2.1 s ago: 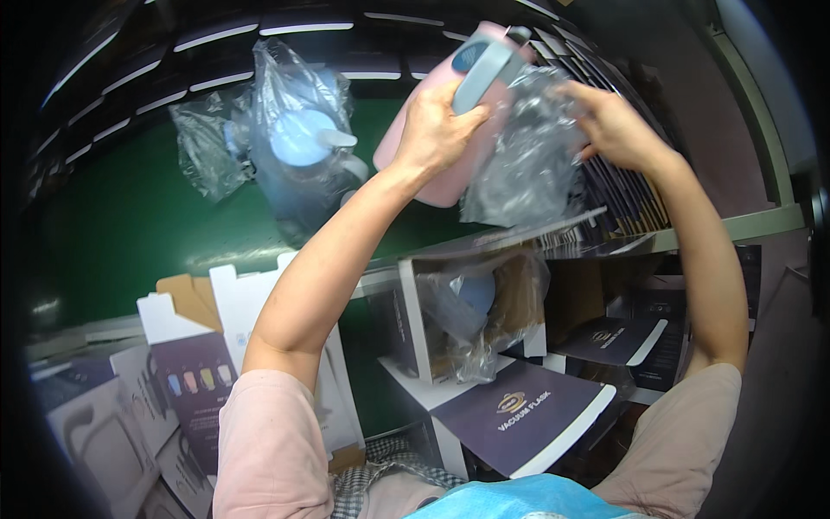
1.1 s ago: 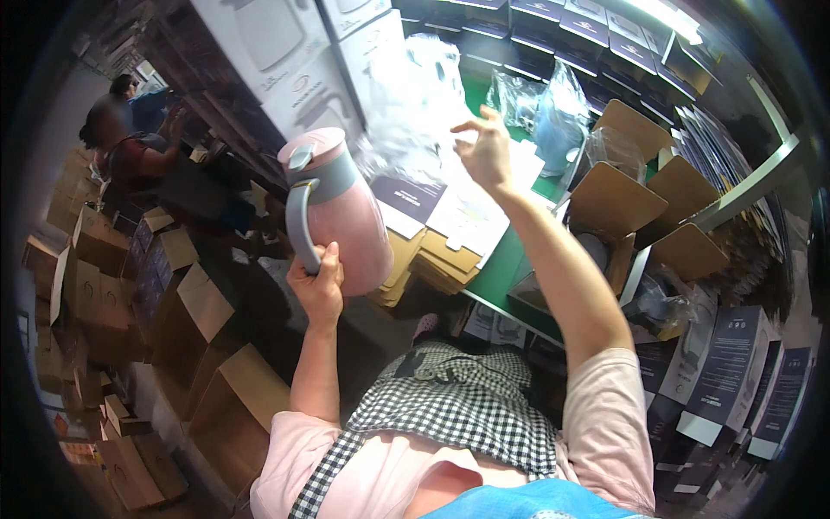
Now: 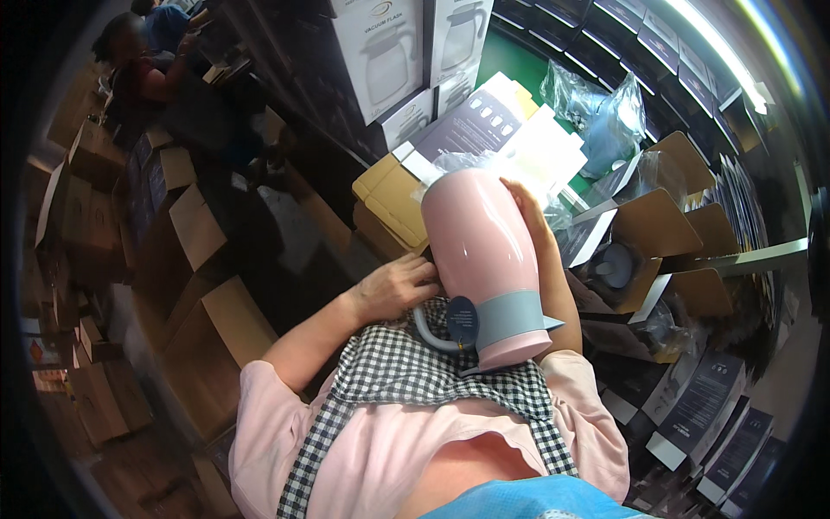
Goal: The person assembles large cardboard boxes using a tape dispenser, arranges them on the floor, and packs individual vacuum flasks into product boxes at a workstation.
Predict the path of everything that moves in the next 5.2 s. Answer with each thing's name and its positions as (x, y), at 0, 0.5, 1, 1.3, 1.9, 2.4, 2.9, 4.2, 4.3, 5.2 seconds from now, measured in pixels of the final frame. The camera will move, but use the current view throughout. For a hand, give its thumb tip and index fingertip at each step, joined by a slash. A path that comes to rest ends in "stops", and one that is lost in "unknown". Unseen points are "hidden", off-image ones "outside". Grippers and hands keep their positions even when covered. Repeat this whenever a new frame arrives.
pink vacuum flask: (485, 266) (509, 272) (492, 263) (482, 263) (479, 250) (475, 237) (468, 187) (461, 140) (464, 146) (463, 148)
clear plastic bag: (473, 166) (473, 166) (457, 163) (424, 220) (437, 206) (441, 192) (450, 224) (447, 215) (447, 218) (448, 211)
left hand: (423, 298)/(433, 291) (394, 182)/(386, 172) (433, 218)/(431, 215) (438, 310)/(439, 273) (424, 242)/(430, 239) (411, 218)/(416, 213) (427, 191)/(430, 188) (444, 171)/(431, 191) (449, 181)/(434, 202) (415, 193)/(415, 180)
right hand: (507, 179)/(486, 183) (561, 192)/(525, 187) (546, 184)/(512, 177) (523, 185)/(474, 184) (502, 192)/(505, 190) (502, 197)/(506, 197) (516, 168)/(521, 167) (471, 193)/(481, 185) (473, 188)/(481, 177) (451, 152)/(443, 127)

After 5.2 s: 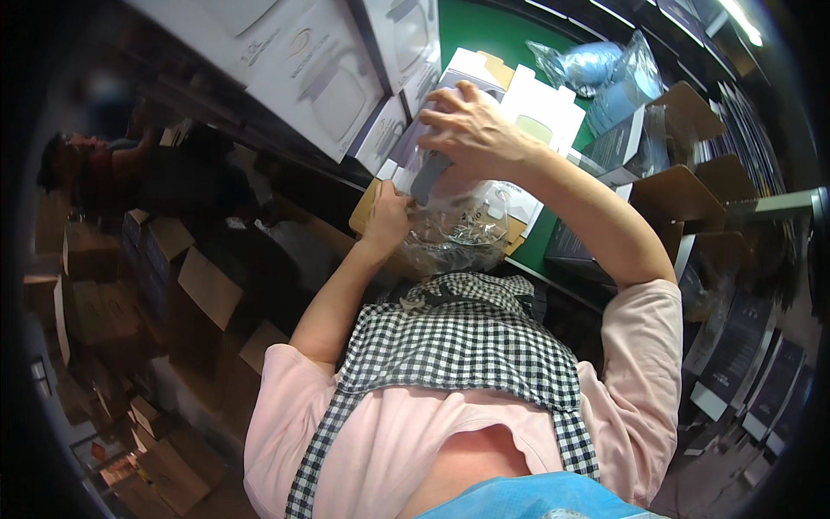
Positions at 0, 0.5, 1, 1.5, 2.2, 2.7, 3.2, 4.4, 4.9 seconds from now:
pink vacuum flask: (456, 162) (446, 161) (460, 183) (479, 184) (690, 277) (759, 311) (757, 300) (756, 291) (756, 291)
clear plastic bag: (456, 227) (431, 226) (456, 225) (508, 203) (677, 285) (751, 311) (750, 301) (750, 290) (750, 290)
left hand: (417, 212)/(413, 198) (391, 182)/(393, 177) (423, 207)/(386, 184) (425, 196)/(407, 182) (682, 211)/(710, 211) (766, 311)/(763, 290) (739, 358)/(769, 339) (599, 113)/(594, 112) (573, 39)/(562, 28)
right hand: (444, 170)/(428, 144) (444, 162)/(430, 134) (481, 146)/(485, 136) (517, 100)/(514, 101) (710, 452)/(734, 437) (714, 314)/(734, 326) (710, 309)/(730, 327) (587, 288)/(605, 281) (607, 262)/(636, 248)

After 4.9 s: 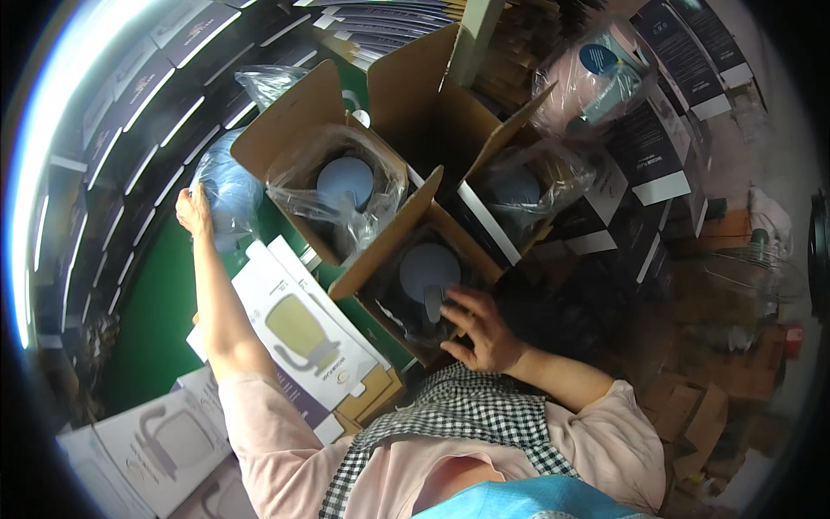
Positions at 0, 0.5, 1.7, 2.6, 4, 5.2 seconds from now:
blue vacuum flask in plastic bag: (231, 188) (160, 206) (435, 129) stops
purple and white flask product box: (279, 337) (279, 337) (279, 337) (294, 343) (362, 505) (283, 441)
left hand: (211, 180)/(199, 185) (71, 316)/(64, 299) (459, 33)/(451, 11) (259, 335)/(228, 362) outside (268, 467)/(205, 458)
right hand: (450, 337)/(450, 301) (429, 212)/(427, 137) (505, 218)/(504, 187) (390, 386)/(371, 382) (193, 409)/(164, 390) (269, 416)/(248, 392)

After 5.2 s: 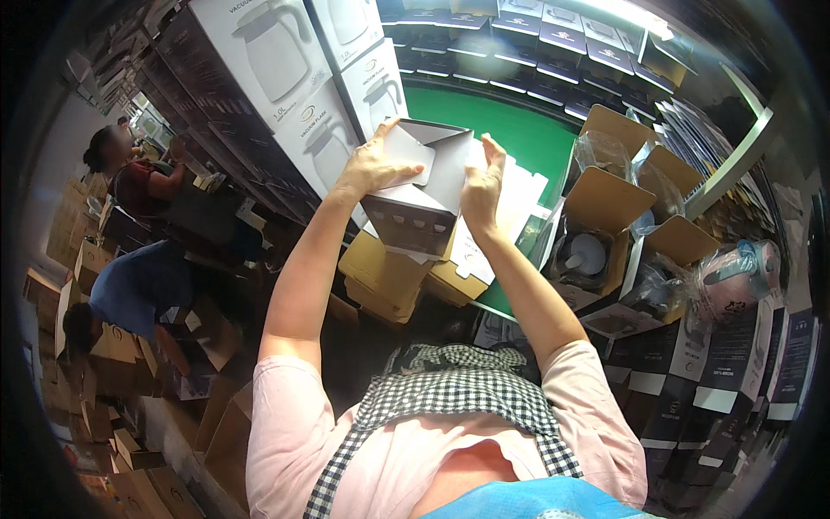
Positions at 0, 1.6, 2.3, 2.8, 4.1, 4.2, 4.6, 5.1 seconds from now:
blue vacuum flask in plastic bag: (607, 106) (607, 106) (634, 165) (617, 153) (465, 29) (450, 34) (308, 288) (358, 310)
purple and white flask product box: (421, 188) (563, 302) (634, 362) (642, 327) (611, 272) (612, 264) (532, 191) (549, 296)
left hand: (422, 164)/(396, 122) (535, 134)/(530, 131) (644, 196)/(662, 203) (639, 193)/(640, 187) (460, 86)/(451, 83) (444, 93)/(433, 91) (243, 293)/(238, 291) (267, 299)/(263, 301)
right hand: (467, 161)/(475, 146) (604, 284)/(605, 278) (610, 265)/(620, 258) (613, 261)/(622, 252) (609, 249)/(621, 238) (610, 247)/(622, 236) (503, 311)/(507, 293) (511, 359)/(513, 352)

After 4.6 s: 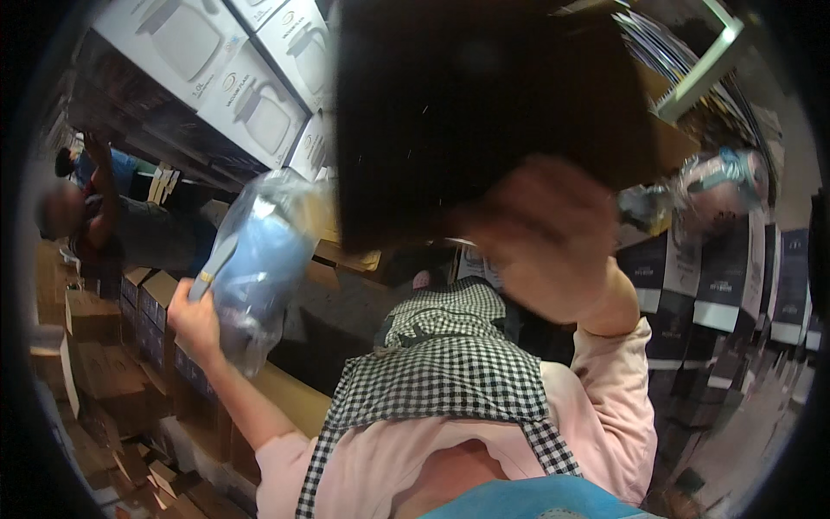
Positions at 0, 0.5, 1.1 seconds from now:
blue vacuum flask in plastic bag: (259, 266) (308, 276) (450, 260)
purple and white flask product box: (486, 117) (531, 233) (553, 267)
left hand: (201, 288)/(195, 288) (222, 288)/(217, 291) (320, 199)/(294, 204)
right hand: (466, 247)/(466, 223) (493, 303)/(494, 295) (522, 305)/(515, 292)

